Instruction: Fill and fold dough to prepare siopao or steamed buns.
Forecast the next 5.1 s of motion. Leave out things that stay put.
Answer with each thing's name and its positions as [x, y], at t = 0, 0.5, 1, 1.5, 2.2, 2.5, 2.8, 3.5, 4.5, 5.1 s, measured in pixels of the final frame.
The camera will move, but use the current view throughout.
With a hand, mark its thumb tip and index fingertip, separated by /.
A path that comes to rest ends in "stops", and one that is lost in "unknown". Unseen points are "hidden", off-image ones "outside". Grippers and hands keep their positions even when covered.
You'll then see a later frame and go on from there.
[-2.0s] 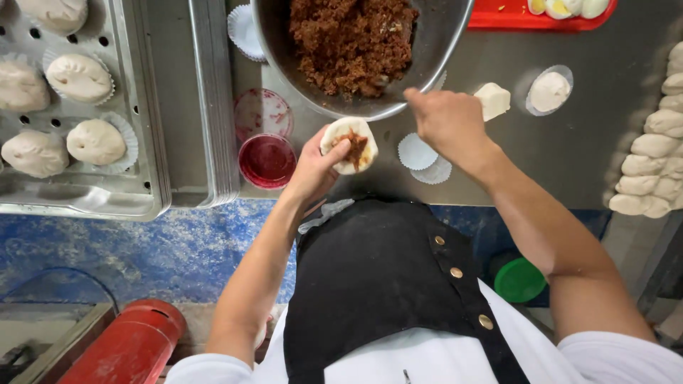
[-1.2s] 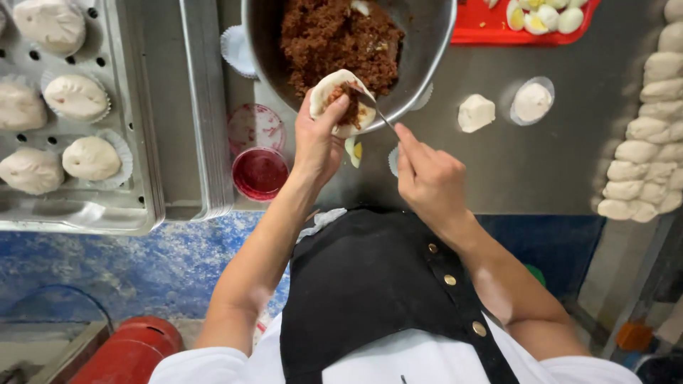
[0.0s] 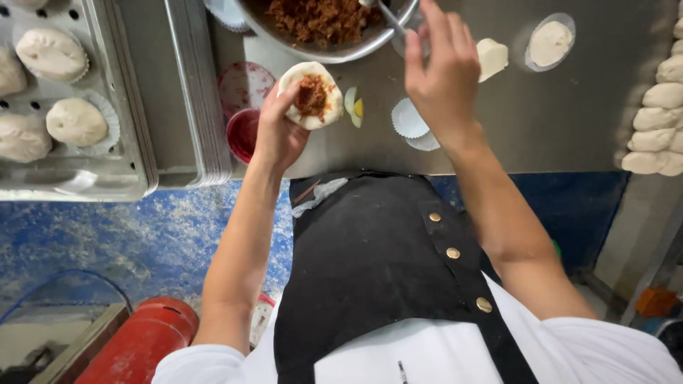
white dough wrapper (bun): [311, 95] [312, 112] [330, 112] [339, 113] [344, 112] [345, 96] [351, 107] [365, 123] [369, 131] [370, 102]
boiled egg wedge with yolk: [357, 111] [362, 109] [350, 98] [340, 114] [343, 115] [340, 101] [344, 115] [358, 121] hidden [368, 100]
left hand: [295, 84]/[308, 70] [303, 107]/[309, 90] [321, 112]/[329, 88] [341, 113]/[345, 91] [321, 106]/[342, 85] [342, 108]/[337, 69] [359, 130]/[347, 80] [374, 132]/[375, 91] [369, 128]/[386, 94] [368, 111]/[367, 70]
right hand: [408, 38]/[417, 12] [359, 118]/[366, 99] [355, 107]/[355, 85] [364, 120]/[354, 105] [370, 110]/[365, 100] [375, 118]/[375, 102] [378, 112]/[381, 101] [389, 127]/[396, 113] [385, 135]/[387, 119] [379, 118]/[389, 87]

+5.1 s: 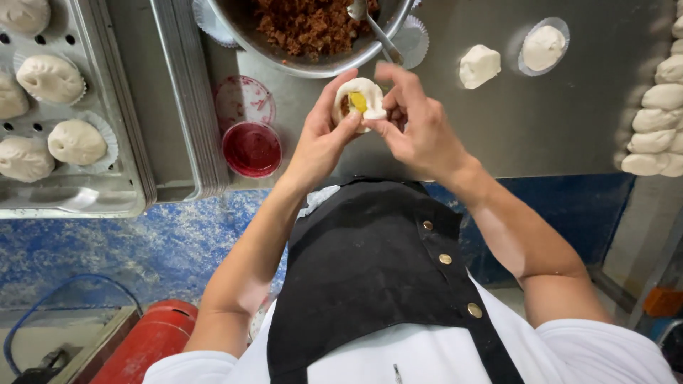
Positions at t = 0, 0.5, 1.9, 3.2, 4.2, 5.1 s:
white dough wrapper (bun): [359, 105] [358, 102] [352, 123] [361, 107] [379, 136] [402, 118]
left hand: [358, 113]/[355, 72] [348, 105]/[344, 64] [326, 110]/[371, 88] [338, 90]/[366, 70] [360, 103]/[391, 112] [378, 88]/[397, 94]
right hand: [367, 119]/[376, 89] [366, 114]/[373, 98] [370, 130]/[371, 111] [375, 114]/[378, 99] [368, 163]/[378, 112] [399, 130]/[405, 107]

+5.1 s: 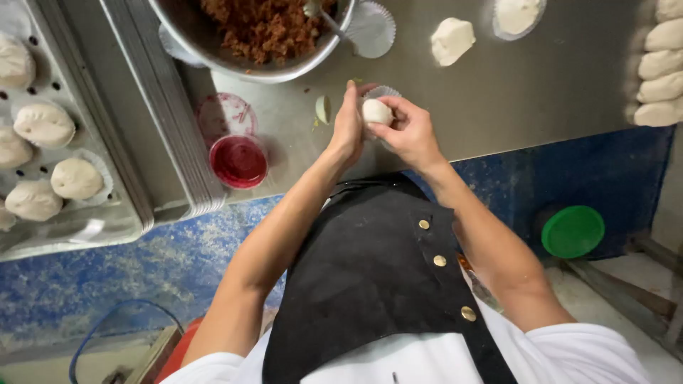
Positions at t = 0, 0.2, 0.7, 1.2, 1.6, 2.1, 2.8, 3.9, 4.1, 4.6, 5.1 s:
white dough wrapper (bun): [377, 112] [435, 90] [466, 92] stops
white dough wrapper (bun): [452, 41] [452, 41] [452, 41] [350, 133] [289, 180] [299, 164] [301, 139] [282, 95] [245, 34] [216, 114] [235, 84]
metal spoon: [332, 23] [332, 23] [332, 23] [332, 23] [332, 23] [332, 23] [308, 13] [284, 34] [273, 39] [260, 49] [250, 63]
white paper liner: [382, 100] [432, 94] [465, 94] stops
left hand: [350, 86]/[373, 87] [371, 104]/[368, 86] [443, 257]/[438, 241] [254, 118]/[281, 68] [233, 98]/[272, 23] [205, 100]/[237, 34] [287, 127]/[308, 121] [264, 90]/[286, 73] [218, 41]/[237, 18] [192, 110]/[200, 94] [207, 88]/[226, 70]
right hand: [375, 126]/[377, 101] [420, 105]/[448, 68] [441, 68]/[468, 28] [366, 119]/[359, 103] [204, 105]/[237, 18] [306, 145]/[300, 117] [322, 28]/[337, 13] [322, 40]/[300, 32] [318, 65]/[282, 43] [286, 54]/[277, 44] [298, 85]/[276, 72]

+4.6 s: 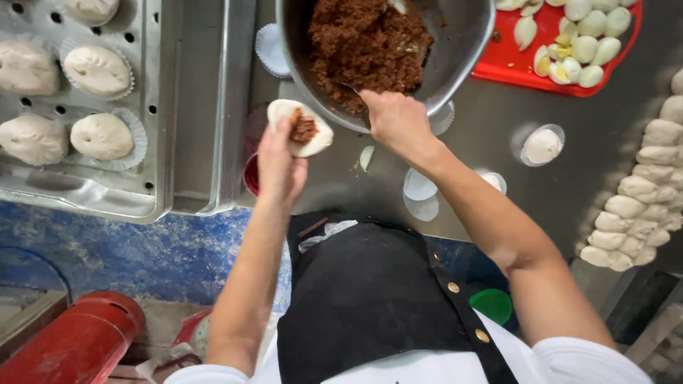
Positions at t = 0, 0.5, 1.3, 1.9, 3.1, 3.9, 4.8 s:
white dough wrapper (bun): [300, 128] [337, 114] [321, 118] [336, 154] [362, 174] [372, 166] [385, 193]
metal spoon: [355, 91] [355, 104] [407, 101] stops
thin boiled egg wedge: [366, 158] [366, 158] [366, 158] [369, 154] [358, 177] [368, 178] [375, 189]
left hand: [281, 116]/[290, 104] [310, 107]/[328, 98] [315, 115]/[320, 102] [332, 153]/[335, 139] [368, 180]/[366, 155] [380, 190]/[368, 148] [393, 203]/[394, 169]
right hand: [379, 106]/[373, 94] [390, 140]/[377, 122] [433, 140]/[438, 105] [367, 167]/[379, 150] [381, 189]/[382, 183] [396, 190]/[406, 177] [404, 203]/[412, 191]

